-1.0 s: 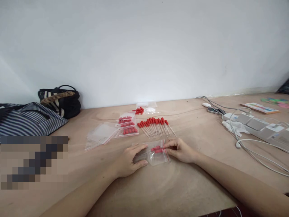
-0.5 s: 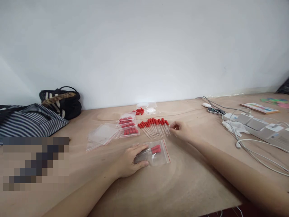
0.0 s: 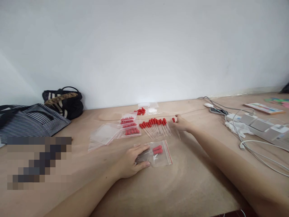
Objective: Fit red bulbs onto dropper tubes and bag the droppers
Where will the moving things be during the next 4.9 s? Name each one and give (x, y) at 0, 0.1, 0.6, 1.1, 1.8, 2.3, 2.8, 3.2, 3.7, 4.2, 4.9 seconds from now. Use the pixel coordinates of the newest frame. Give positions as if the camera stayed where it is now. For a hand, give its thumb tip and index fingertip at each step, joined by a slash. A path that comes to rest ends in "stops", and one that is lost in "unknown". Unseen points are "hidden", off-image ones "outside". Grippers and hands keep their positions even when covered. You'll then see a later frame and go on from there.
dropper with red bulb: (176, 127) (179, 129) (173, 141) (163, 153) (153, 155) stops
dropper with red bulb: (167, 127) (167, 127) (167, 127) (167, 127) (167, 127) (167, 126) (175, 139) (173, 145) (161, 157) (154, 157) (154, 157)
right hand: (173, 124)/(174, 116) (178, 124)/(177, 117) (173, 138)/(174, 133) (170, 153)/(164, 145) (169, 130)/(169, 129) (163, 122)/(166, 119) (176, 133)/(178, 128) (178, 136)/(180, 135) (169, 157)/(167, 153) (167, 136)/(169, 134) (169, 119)/(171, 122)

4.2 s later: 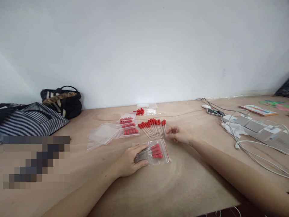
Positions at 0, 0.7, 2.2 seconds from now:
dropper with red bulb: (165, 128) (167, 128) (178, 140)
right hand: (165, 137)/(168, 134) (167, 120)/(169, 123) (187, 131)/(185, 132)

